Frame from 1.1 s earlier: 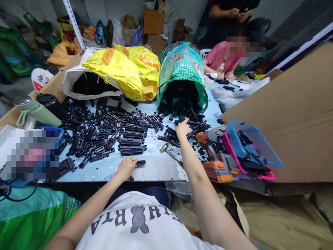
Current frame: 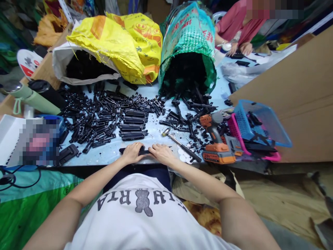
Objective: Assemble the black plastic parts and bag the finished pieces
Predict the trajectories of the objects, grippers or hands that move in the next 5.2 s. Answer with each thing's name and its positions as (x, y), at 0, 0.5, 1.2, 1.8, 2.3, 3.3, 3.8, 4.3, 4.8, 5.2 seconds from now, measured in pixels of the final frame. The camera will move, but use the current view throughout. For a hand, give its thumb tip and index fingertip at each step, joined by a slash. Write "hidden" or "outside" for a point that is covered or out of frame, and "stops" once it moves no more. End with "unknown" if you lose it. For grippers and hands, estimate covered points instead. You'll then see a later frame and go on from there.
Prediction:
long black plastic housing: (133, 151) (147, 149) (147, 149) (147, 149) (147, 149) (139, 149) (141, 150) (134, 152) stops
thin black plastic arm: (150, 153) (158, 151) (147, 161) stops
left hand: (146, 155)/(144, 147) (164, 130)/(167, 127) (175, 125)/(175, 126) (173, 126)/(171, 125) (152, 126)/(154, 123) (131, 149)/(136, 144) (153, 156)/(152, 147) (138, 157)/(134, 159) unknown
right hand: (149, 155)/(151, 151) (157, 155)/(158, 151) (190, 141)/(190, 141) (183, 132)/(183, 135) (159, 144)/(158, 145) (154, 154)/(151, 146) (155, 155)/(152, 148) (133, 155)/(128, 148) (132, 153)/(127, 146) (131, 151)/(129, 145)

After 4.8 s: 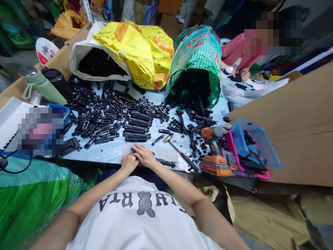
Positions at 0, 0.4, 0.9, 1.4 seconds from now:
long black plastic housing: (137, 152) (138, 151) (146, 154) (146, 156)
right hand: (135, 154)/(131, 147) (135, 152)/(133, 146) (165, 141)/(165, 136) (160, 160)/(165, 159)

